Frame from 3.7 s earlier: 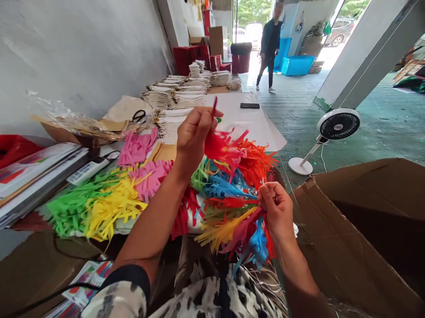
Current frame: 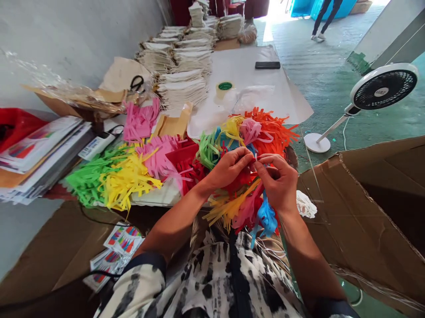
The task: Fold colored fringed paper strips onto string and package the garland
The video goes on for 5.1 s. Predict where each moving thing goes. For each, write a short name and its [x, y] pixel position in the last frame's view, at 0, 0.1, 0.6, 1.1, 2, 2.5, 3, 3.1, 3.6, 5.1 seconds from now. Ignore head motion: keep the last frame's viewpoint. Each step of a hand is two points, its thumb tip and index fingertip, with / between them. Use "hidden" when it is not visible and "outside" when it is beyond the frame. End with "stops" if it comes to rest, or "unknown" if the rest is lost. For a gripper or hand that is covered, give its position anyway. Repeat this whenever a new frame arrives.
red paper tassel: [239, 181] [239, 181] [238, 180] [241, 182] [238, 190] [228, 197] [233, 185] [233, 185] [230, 184] [227, 189]
pink paper tassel: [251, 131] [251, 131] [251, 131] [251, 131] [251, 131] [251, 131] [251, 131] [251, 131] [248, 144] [246, 167]
left hand: [259, 155]/[252, 163] [257, 155]/[251, 164] [255, 148]/[249, 158] [257, 158]/[253, 163] [263, 161]/[259, 161] [258, 177]/[242, 186] [248, 155]/[247, 159] [254, 151]/[258, 154] [257, 120]/[260, 115] [262, 148]/[255, 162]
right hand: [254, 163]/[255, 166] [253, 164]/[256, 167] [252, 167]/[254, 173] [255, 166]/[257, 173] [254, 168]/[257, 167] [271, 159]/[270, 165] [271, 157]/[270, 163] [271, 157]/[270, 163] [273, 160]/[273, 164] [258, 162]/[260, 166]

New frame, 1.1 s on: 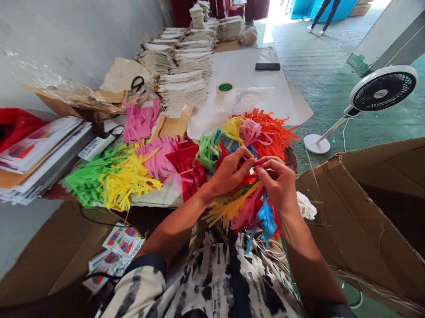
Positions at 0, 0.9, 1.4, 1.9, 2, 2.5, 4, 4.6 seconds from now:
red paper tassel: [240, 183] [237, 191] [227, 198] [232, 186] [233, 186] [230, 185] [227, 190] [228, 191]
pink paper tassel: [251, 132] [251, 132] [251, 132] [251, 132] [251, 132] [247, 146] [246, 168] [252, 173]
left hand: [257, 159]/[252, 164] [262, 162]/[259, 162] [258, 179]/[242, 187] [247, 156]/[247, 160] [254, 152]/[258, 155] [256, 122]/[260, 116] [262, 149]/[255, 163] [266, 166]/[260, 163]
right hand: [255, 167]/[257, 174] [253, 169]/[257, 168] [271, 160]/[270, 167] [271, 158]/[270, 164] [271, 158]/[270, 164] [273, 161]/[273, 165] [258, 164]/[260, 168] [256, 169]/[260, 176]

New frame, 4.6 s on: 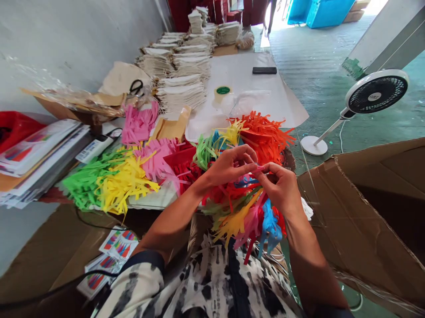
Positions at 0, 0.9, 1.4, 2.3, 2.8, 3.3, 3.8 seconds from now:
pink paper tassel: [249, 175] [244, 180] [228, 193] [225, 182] [228, 190] stops
yellow paper tassel: [232, 133] [232, 133] [232, 133] [238, 137] [249, 168] [251, 165] [252, 162]
left hand: [262, 168]/[256, 165] [263, 157]/[259, 158] [260, 181]/[253, 184] [246, 138]/[246, 140] [262, 159]/[256, 159] [267, 169]/[259, 163] [258, 164]/[259, 162]
right hand: [252, 171]/[257, 178] [259, 164]/[259, 166] [274, 160]/[272, 167] [262, 161]/[263, 165] [263, 160]/[264, 159] stops

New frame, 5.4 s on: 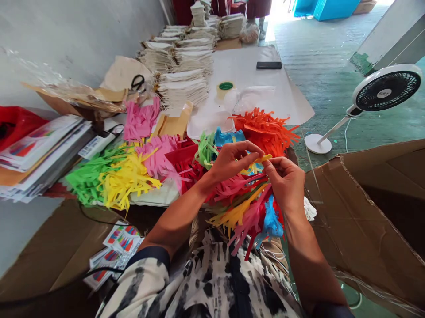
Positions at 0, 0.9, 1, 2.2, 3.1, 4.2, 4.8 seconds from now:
multicolored tassel garland on white string: [251, 208] [251, 205] [250, 205] hidden [245, 199] stops
pink paper tassel: [230, 188] [232, 190] [232, 191] hidden [221, 187] [221, 189] [220, 190]
yellow paper tassel: [258, 163] [257, 166] [257, 166] hidden [249, 165] [243, 167] hidden
light green paper tassel: [207, 149] [207, 149] [207, 149] [191, 136] [229, 159] [240, 158] [241, 160]
left hand: [264, 155]/[263, 157] [268, 153]/[266, 154] [266, 153]/[264, 154] [194, 134]/[193, 130] [214, 130]/[224, 122] [254, 159]/[253, 155] [255, 157]/[249, 154]
right hand: [262, 161]/[262, 165] [268, 159]/[268, 162] [270, 159]/[271, 162] unknown

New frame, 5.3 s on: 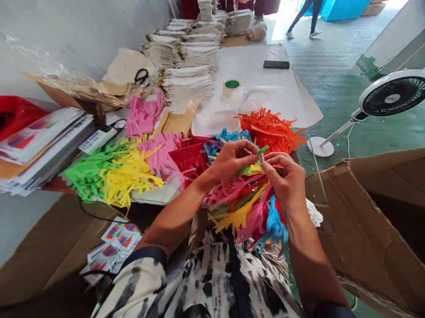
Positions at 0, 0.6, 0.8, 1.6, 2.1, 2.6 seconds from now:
multicolored tassel garland on white string: [250, 203] [251, 204] [251, 205] [262, 216] [258, 310] [233, 286]
light green paper tassel: [252, 162] [255, 166] [256, 168] [254, 184] [220, 203] [244, 219]
left hand: [265, 159]/[257, 155] [270, 159]/[265, 155] [268, 153]/[265, 156] [269, 184]/[263, 178] unknown
right hand: [262, 163]/[263, 169] [264, 164]/[265, 169] [266, 164]/[268, 165] [280, 172]/[279, 173] [274, 193]/[277, 200] [263, 206]/[257, 201]

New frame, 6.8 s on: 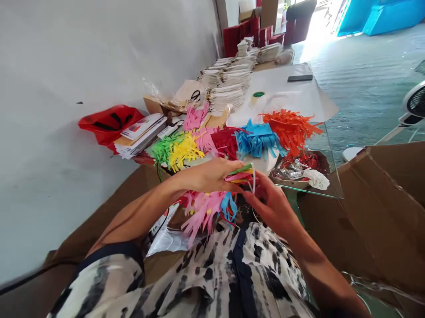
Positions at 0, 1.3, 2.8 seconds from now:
multicolored tassel garland on white string: [212, 199] [235, 231] [238, 209]
left hand: [246, 191]/[238, 183] [259, 232]/[249, 233] [242, 216]/[258, 213]
right hand: [249, 194]/[248, 174] [248, 210]/[258, 219] [252, 177]/[263, 183]

